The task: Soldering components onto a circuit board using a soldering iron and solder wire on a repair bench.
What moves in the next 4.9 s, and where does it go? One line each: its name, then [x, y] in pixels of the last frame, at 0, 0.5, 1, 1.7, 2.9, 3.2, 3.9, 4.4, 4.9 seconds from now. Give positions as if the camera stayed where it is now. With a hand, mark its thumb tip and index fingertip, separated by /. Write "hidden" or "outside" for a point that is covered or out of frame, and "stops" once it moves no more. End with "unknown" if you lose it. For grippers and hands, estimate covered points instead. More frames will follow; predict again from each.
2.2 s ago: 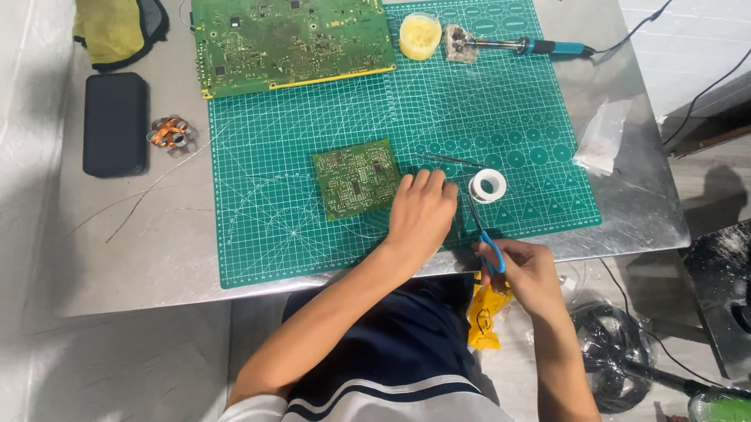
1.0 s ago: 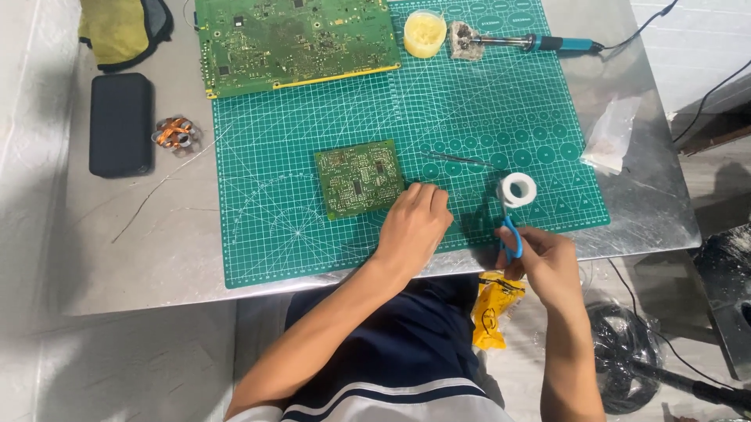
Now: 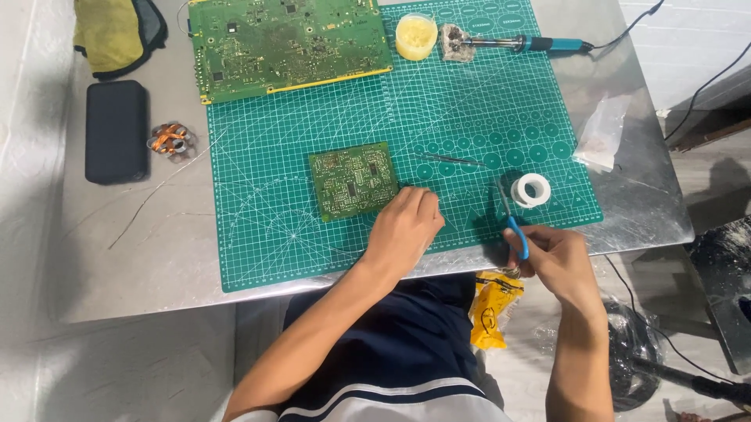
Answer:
blue-handled scissors: [513, 224] [495, 240] [488, 233] stops
white solder spool: [532, 190] [532, 190] [532, 190] [637, 198] [646, 196] stops
cut length of solder wire: [350, 252] hidden hidden hidden [347, 336] [370, 284] [376, 280] [387, 287] [381, 284]
left hand: [426, 208]/[427, 211] outside [42, 111]/[60, 115] [171, 161]/[174, 166] [319, 314]/[322, 315] [321, 280]/[320, 276] [343, 287]/[342, 289] [357, 300]/[359, 296] [343, 295]/[343, 295]
right hand: [507, 235]/[507, 241] [509, 258]/[511, 245] [515, 235]/[515, 229] [615, 203]/[642, 188] [371, 408]/[363, 400] [415, 306]/[395, 323] [458, 264]/[445, 247] [455, 256]/[474, 217] [488, 247]/[469, 236]

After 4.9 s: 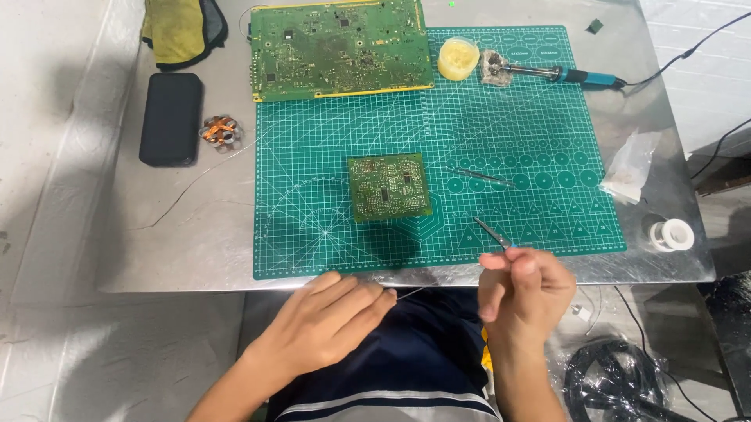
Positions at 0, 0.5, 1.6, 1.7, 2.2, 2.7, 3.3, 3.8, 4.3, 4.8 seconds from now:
cut length of solder wire: [420, 290] [425, 294] [439, 294] [480, 302] [495, 303] [452, 277] [450, 283] [499, 315] [445, 271] [481, 307]
left hand: [384, 296]/[385, 296] [390, 317]/[387, 316] [405, 280]/[410, 275] [414, 293]/[422, 283] [412, 287]/[423, 280] [423, 293]/[425, 282] [418, 292]/[427, 291] [420, 278]/[430, 282] [412, 274]/[416, 276] [408, 267]/[417, 275]
right hand: [527, 265]/[508, 254] [475, 245]/[462, 242] [448, 350]/[418, 361] [470, 319]/[438, 314] [481, 313]/[453, 305] [463, 315]/[468, 259] [450, 322]/[453, 260] [480, 370]/[464, 321] [459, 329]/[449, 257] [472, 353]/[470, 307]

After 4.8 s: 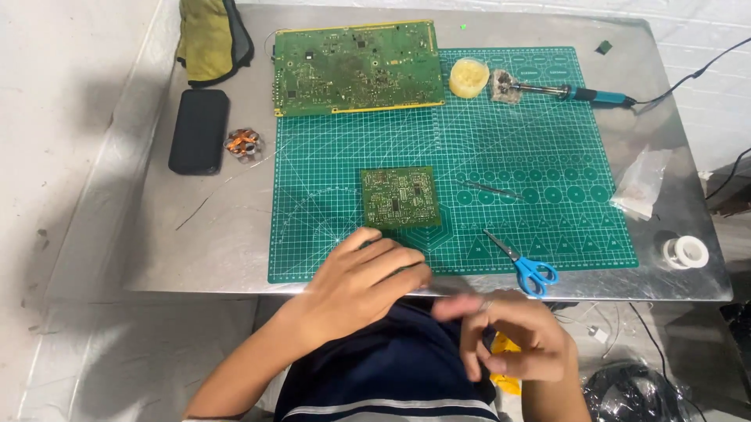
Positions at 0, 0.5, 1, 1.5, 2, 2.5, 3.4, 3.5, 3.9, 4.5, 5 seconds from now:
cut length of solder wire: [482, 305] [464, 303] [473, 294] [454, 278] [476, 264] [449, 278] [392, 388] [393, 388] [442, 272] [449, 255] [433, 267]
left hand: [414, 266]/[423, 274] [415, 267]/[419, 274] [416, 258]/[417, 261] [412, 253]/[414, 262] [398, 256]/[411, 259] [421, 284]/[426, 275] [393, 387]/[398, 384] [391, 388]/[395, 388] [419, 272]/[429, 249] [432, 253]/[441, 246] [417, 251]/[422, 239]
right hand: [474, 351]/[471, 302] [465, 348]/[432, 311] [461, 339]/[438, 295] [460, 327]/[440, 273] [496, 269]/[471, 281] [468, 275]/[452, 297] [422, 408]/[387, 393] [418, 409]/[386, 400] [456, 296]/[426, 279] [493, 249]/[438, 258] [474, 274]/[414, 281]

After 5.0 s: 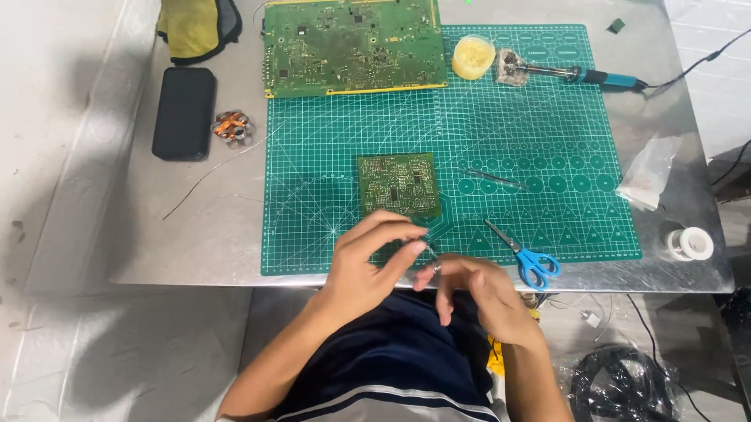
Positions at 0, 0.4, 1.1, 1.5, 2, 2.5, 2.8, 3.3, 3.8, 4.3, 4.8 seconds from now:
cut length of solder wire: [435, 265] [399, 383] [427, 312] [429, 303] [437, 299] [423, 303] [420, 254] [428, 254] [436, 270] [438, 264] [432, 284]
left hand: [419, 248]/[424, 235] [416, 399]/[403, 373] [431, 328]/[433, 309] [430, 293]/[440, 290] [441, 306]/[446, 289] [430, 308]/[429, 298] [422, 272]/[424, 261] [421, 253]/[423, 247] [431, 260]/[436, 255] [427, 263]/[433, 254] [415, 271]/[426, 266]
right hand: [480, 275]/[414, 279] [439, 400]/[385, 382] [471, 353]/[415, 312] [468, 356]/[431, 291] [458, 304]/[432, 325] [434, 313]/[436, 301] [460, 282]/[456, 274] [422, 263]/[425, 253] [447, 265]/[437, 274] [442, 264]/[430, 270] [446, 279]/[440, 297]

